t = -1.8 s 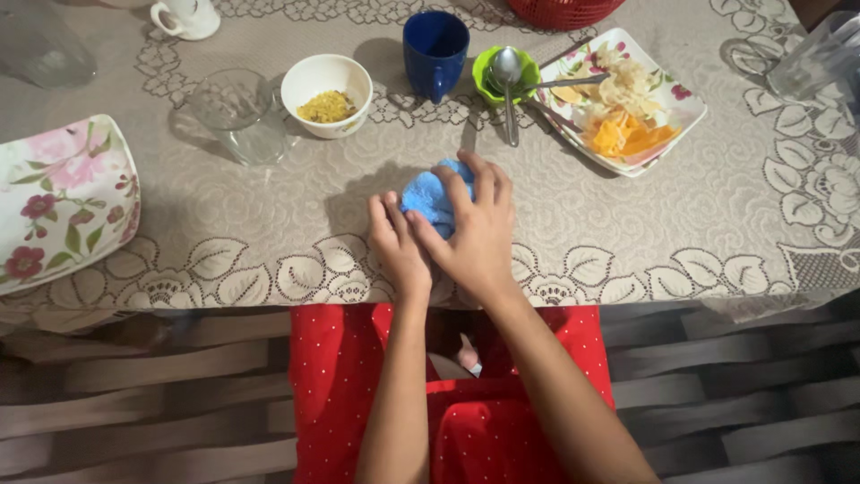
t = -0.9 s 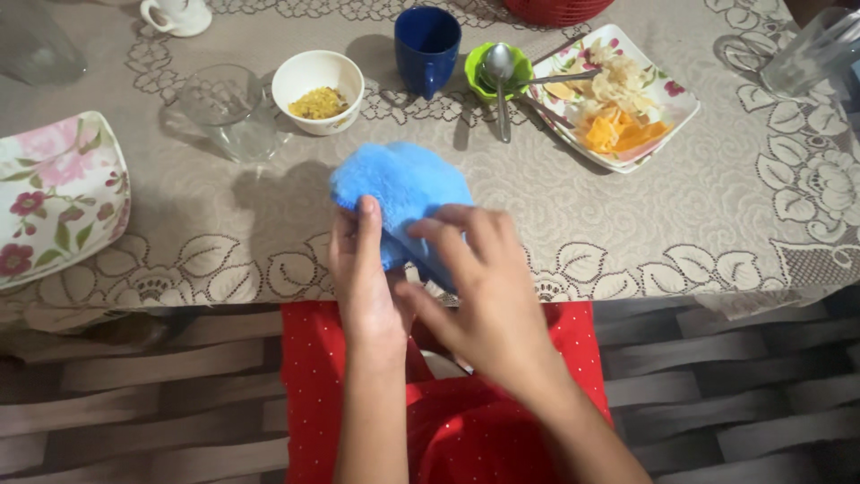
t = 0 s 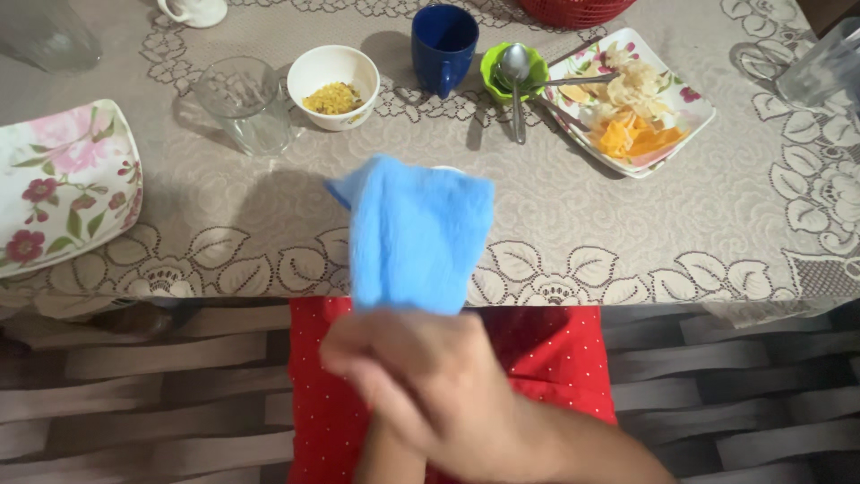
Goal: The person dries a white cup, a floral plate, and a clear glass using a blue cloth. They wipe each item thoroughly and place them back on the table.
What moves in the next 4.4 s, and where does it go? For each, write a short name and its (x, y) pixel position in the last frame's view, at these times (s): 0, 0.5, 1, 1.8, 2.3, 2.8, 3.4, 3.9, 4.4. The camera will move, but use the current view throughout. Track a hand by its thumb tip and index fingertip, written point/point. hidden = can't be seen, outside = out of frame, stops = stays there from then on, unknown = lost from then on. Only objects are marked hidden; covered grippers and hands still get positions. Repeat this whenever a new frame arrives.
blue cloth: (414, 235) (367, 285) (388, 319) (381, 309) (375, 318) (398, 268) (368, 288) (347, 228) (346, 225)
small white cup: (447, 172) (447, 172) (447, 172) (507, 171) (477, 231) (449, 145) (405, 234) (370, 254) (366, 249)
left hand: (409, 226)/(429, 215) (405, 244)/(423, 232) (379, 267)/(398, 250) (358, 273)/(378, 248) (347, 312)/(369, 282) (349, 245)/(372, 216) (355, 239)/(379, 204) (364, 260)/(388, 223) (364, 263)/(377, 225)
right hand: (351, 360)/(342, 344) outside (423, 254)/(420, 238) (480, 201)/(505, 160) (497, 265)/(440, 163) (452, 184)/(442, 128) (397, 290)/(407, 173) (342, 288)/(375, 187) (327, 279)/(351, 175)

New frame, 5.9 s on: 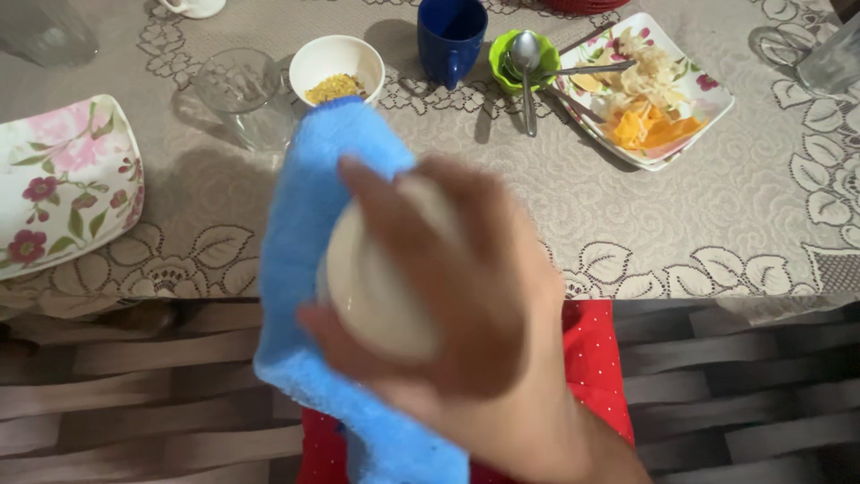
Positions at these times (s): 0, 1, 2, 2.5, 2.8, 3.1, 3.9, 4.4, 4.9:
blue cloth: (316, 269) (352, 268) (388, 254) (456, 236) (468, 226) (458, 229) (411, 212) (443, 283) (482, 260)
small white cup: (383, 269) (409, 267) (466, 217) hidden hidden hidden (476, 182) (460, 165) (460, 165)
left hand: (385, 296)/(412, 260) (378, 282)/(414, 239) (410, 238)/(409, 205) (490, 213)/(483, 185) (478, 211)/(484, 192) (477, 196)/(475, 180) (465, 213)/(457, 177) (412, 239)/(451, 222) (335, 201)/(379, 191)
right hand: (322, 304)/(363, 172) (364, 301)/(397, 201) (446, 213)/(443, 186) (432, 224)/(447, 185) (474, 213)/(474, 177) (458, 216)/(460, 184) (450, 191)/(481, 151) (568, 199)/(539, 176) (632, 195)/(630, 196)

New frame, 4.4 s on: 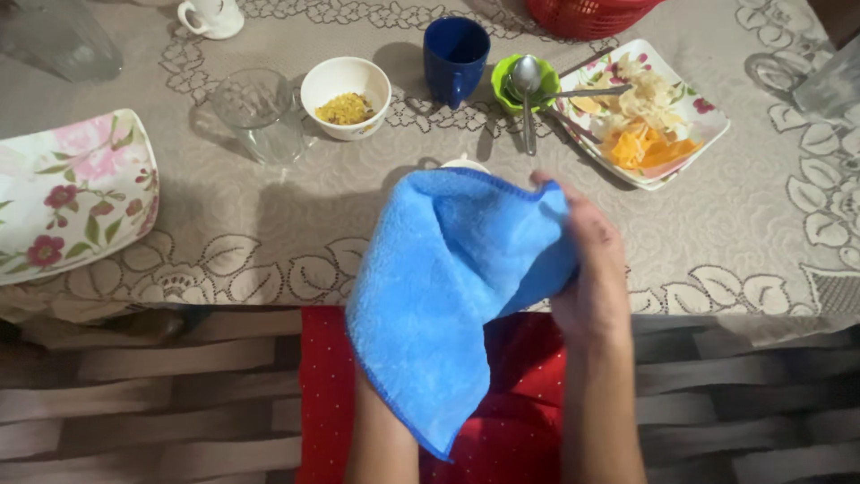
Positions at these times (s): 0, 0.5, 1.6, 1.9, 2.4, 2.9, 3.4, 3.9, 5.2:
blue cloth: (443, 289) (482, 267) (485, 229) (531, 304) (528, 288) (535, 230) (450, 233) (458, 205) (555, 80)
small white cup: (465, 165) (465, 165) (465, 165) (465, 165) (465, 165) (465, 165) (465, 165) (465, 165) (455, 180)
left hand: (415, 245)/(453, 230) (341, 206)/(384, 198) (532, 257)/(514, 241) (520, 259)/(476, 259) (480, 292)/(466, 216) (469, 277)/(457, 251) (422, 229)/(450, 235) (481, 258)/(475, 237) (482, 205)/(451, 179)
right hand: (567, 211)/(539, 188) (628, 209)/(627, 210) (548, 280)/(540, 247) (624, 272)/(615, 250) (612, 269)/(648, 218) (597, 200)/(596, 167) (492, 281)/(465, 231) (492, 306)/(514, 202) (525, 111)/(542, 67)

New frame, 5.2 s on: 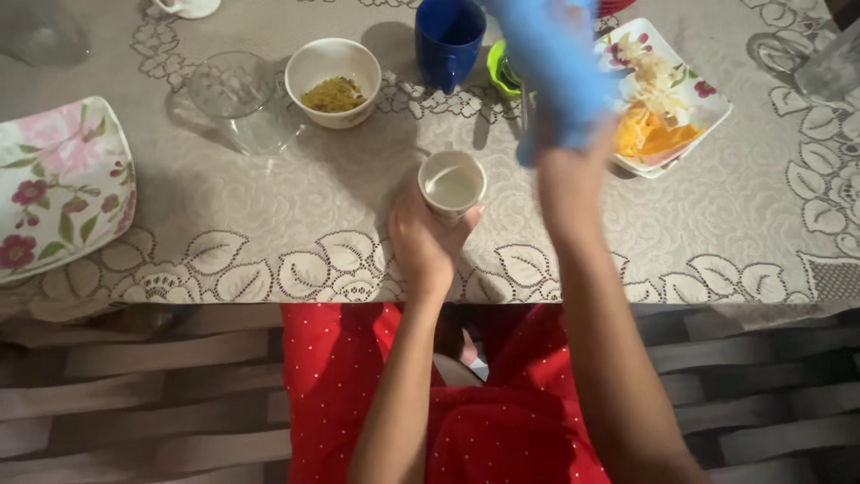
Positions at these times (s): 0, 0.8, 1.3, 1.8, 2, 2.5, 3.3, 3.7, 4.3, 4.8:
blue cloth: (558, 70) (536, 191) (457, 212) (466, 226) (529, 200) (450, 211) (481, 196) (439, 188) (510, 203) (436, 167)
small white cup: (451, 186) (448, 179) (448, 179) (448, 179) (448, 179) (456, 177) (448, 189) (465, 172) (441, 173) (453, 167)
left hand: (480, 204)/(447, 177) (462, 201)/(385, 168) (490, 251)/(464, 178) (431, 226)/(465, 200) (475, 225)/(455, 195) (458, 215)/(446, 192) (476, 220)/(426, 200) (454, 218)/(423, 191) (453, 227)/(430, 201) (451, 211)/(421, 192)
right hand: (525, 104)/(543, 56) (551, 189)/(547, 166) (467, 254)/(491, 209) (464, 297)/(469, 224) (528, 232)/(536, 164) (483, 252)/(455, 197) (517, 225)/(482, 171) (466, 227)/(441, 184) (404, 214)/(447, 200) (414, 193)/(428, 164)

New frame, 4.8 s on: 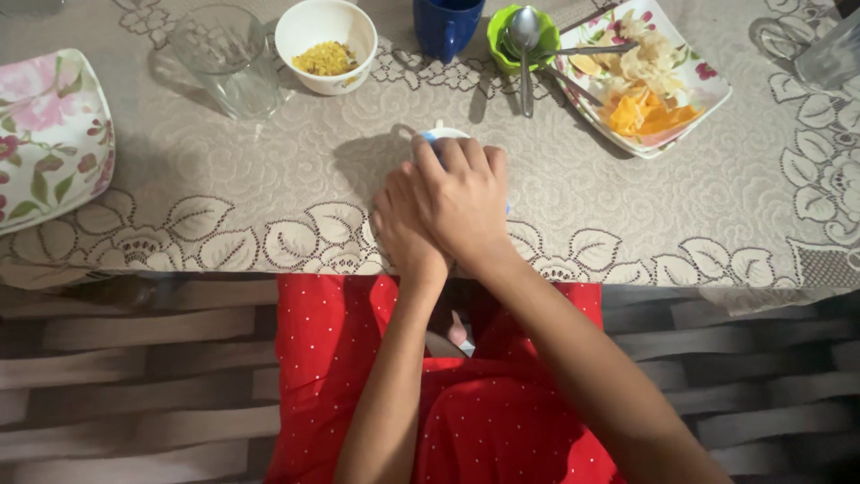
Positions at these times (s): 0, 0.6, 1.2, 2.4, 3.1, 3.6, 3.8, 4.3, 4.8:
blue cloth: (427, 140) (422, 170) (453, 188) (412, 120) (408, 157) (434, 133) (431, 136) (437, 133) (515, 205)
small white cup: (445, 140) (434, 147) (432, 149) (421, 171) (428, 166) (433, 162) (433, 161) (442, 170) (452, 172)
left hand: (442, 189)/(412, 168) (452, 192)/(416, 173) (458, 201)/(419, 162) (461, 191)/(403, 153) (442, 183)/(402, 155) (463, 191)/(402, 159) (465, 191)/(404, 159) stops
right hand: (405, 166)/(420, 136) (398, 201)/(442, 177) (406, 199)/(433, 172) (413, 92)/(427, 80) (422, 153)/(430, 139) (423, 98)/(447, 93) (428, 104)/(451, 100) (425, 94)/(445, 100) (513, 163)/(509, 175)

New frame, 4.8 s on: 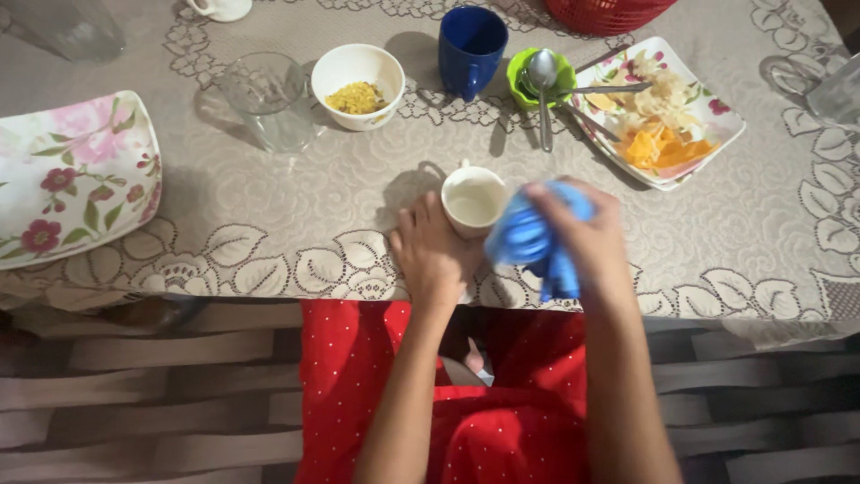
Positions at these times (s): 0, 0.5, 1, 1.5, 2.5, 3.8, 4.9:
blue cloth: (540, 235) (579, 239) (587, 232) (586, 224) (589, 224) (592, 214) (629, 138)
small white cup: (474, 202) (450, 196) (397, 194) stops
metal spoon: (543, 90) (543, 90) (543, 90) (543, 90) (634, 65) (507, 215) (521, 217)
left hand: (490, 224)/(431, 192) (479, 220)/(415, 194) (437, 210)/(366, 217) (461, 235)/(384, 225) (536, 254)/(518, 213) (509, 235)/(536, 239) (507, 251)/(505, 251)
right hand: (536, 194)/(531, 205) (600, 235)/(579, 211) (605, 223)/(589, 216) (585, 220)/(638, 201) (671, 127)/(652, 138) (595, 224)/(608, 202) (593, 221)/(594, 193)

